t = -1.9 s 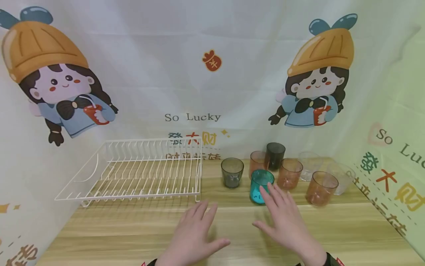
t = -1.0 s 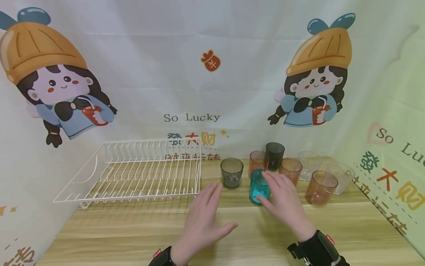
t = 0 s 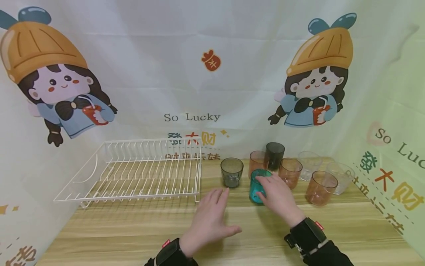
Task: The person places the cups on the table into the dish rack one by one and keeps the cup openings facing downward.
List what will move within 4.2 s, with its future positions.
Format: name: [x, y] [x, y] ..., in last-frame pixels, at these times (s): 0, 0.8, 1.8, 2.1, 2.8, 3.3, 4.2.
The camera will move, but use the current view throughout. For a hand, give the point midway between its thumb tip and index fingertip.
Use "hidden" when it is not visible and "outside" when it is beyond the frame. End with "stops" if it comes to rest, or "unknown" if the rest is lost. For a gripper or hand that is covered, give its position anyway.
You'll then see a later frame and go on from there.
teal translucent cup: [260, 187] [265, 178] [267, 157] [266, 153] [258, 151] [249, 155] [240, 163]
left hand: [228, 202] [234, 199] [224, 177] [222, 173] [218, 162] [220, 158] [223, 159]
right hand: [248, 182] [259, 175] [265, 164] [265, 162] [259, 157] [252, 161] [245, 168]

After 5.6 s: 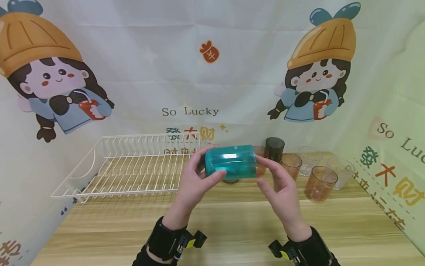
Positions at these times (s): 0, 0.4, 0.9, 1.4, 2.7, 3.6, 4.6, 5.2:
teal translucent cup: [230, 163] [227, 165] [219, 168] [208, 170] [163, 160] [141, 145] [122, 136] [116, 138]
left hand: [215, 157] [212, 160] [205, 162] [196, 163] [154, 152] [133, 137] [120, 130] [113, 132]
right hand: [250, 166] [255, 169] [257, 173] [259, 179] [267, 190] [271, 193] stops

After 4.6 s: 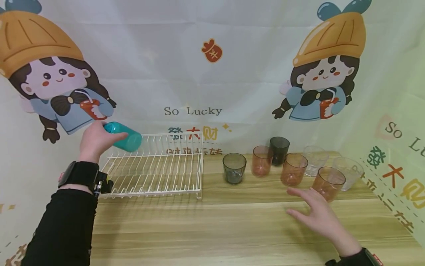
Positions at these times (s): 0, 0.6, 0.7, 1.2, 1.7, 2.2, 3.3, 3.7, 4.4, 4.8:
teal translucent cup: [124, 137] [117, 138] [115, 139] [116, 145] [119, 150] [120, 152] [120, 149] [116, 150] stops
left hand: [121, 131] [115, 132] [114, 132] [114, 140] [118, 144] [120, 146] [117, 142] [127, 135] [145, 126] [147, 131]
right hand: [276, 195] [275, 196] [275, 196] [275, 198] [278, 199] [285, 200] [290, 196] [293, 190] [294, 189] [295, 184]

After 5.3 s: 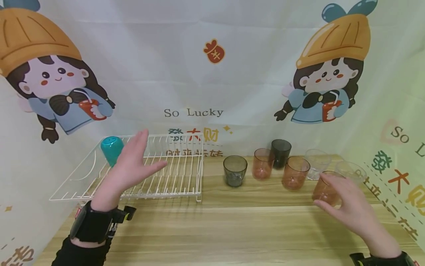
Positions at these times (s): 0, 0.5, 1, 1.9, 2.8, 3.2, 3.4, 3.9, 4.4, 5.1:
pink translucent cup: [329, 188] [329, 188] [329, 188] [329, 189] [324, 182] [314, 174] [306, 171] [293, 164] [281, 156] [266, 151]
left hand: [155, 144] [166, 155] [173, 161] [180, 167] [194, 171] [198, 169] [201, 168] [207, 165] [211, 160] [213, 155]
right hand: [304, 185] [309, 180] [311, 180] [309, 184] [311, 185] [302, 179] [296, 175] [285, 170] [276, 163] [263, 158]

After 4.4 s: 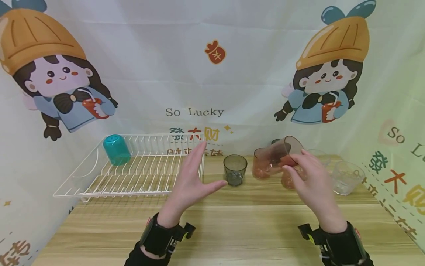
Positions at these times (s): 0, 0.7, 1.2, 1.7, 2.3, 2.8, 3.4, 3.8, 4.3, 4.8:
pink translucent cup: [279, 155] [265, 150] [257, 148] [247, 153] [243, 157] [243, 158] [242, 161] [242, 161] [240, 161] [232, 158]
left hand: [211, 159] [213, 154] [215, 152] [219, 152] [225, 154] [226, 155] [226, 158] [225, 158] [223, 157] [217, 155]
right hand: [275, 162] [262, 158] [255, 157] [249, 162] [247, 165] [247, 165] [247, 167] [249, 167] [253, 168] [256, 168]

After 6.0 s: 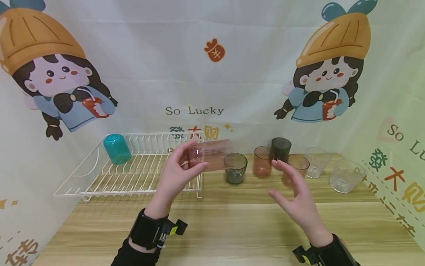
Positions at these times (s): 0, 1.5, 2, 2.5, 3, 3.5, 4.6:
pink translucent cup: [209, 156] [179, 149] [171, 142] [164, 134] [157, 127] [149, 130] [138, 142]
left hand: [198, 151] [168, 144] [162, 137] [156, 126] [152, 120] [148, 121] [140, 137]
right hand: [264, 174] [277, 184] [281, 183] [282, 182] [282, 183] [283, 182] [286, 184]

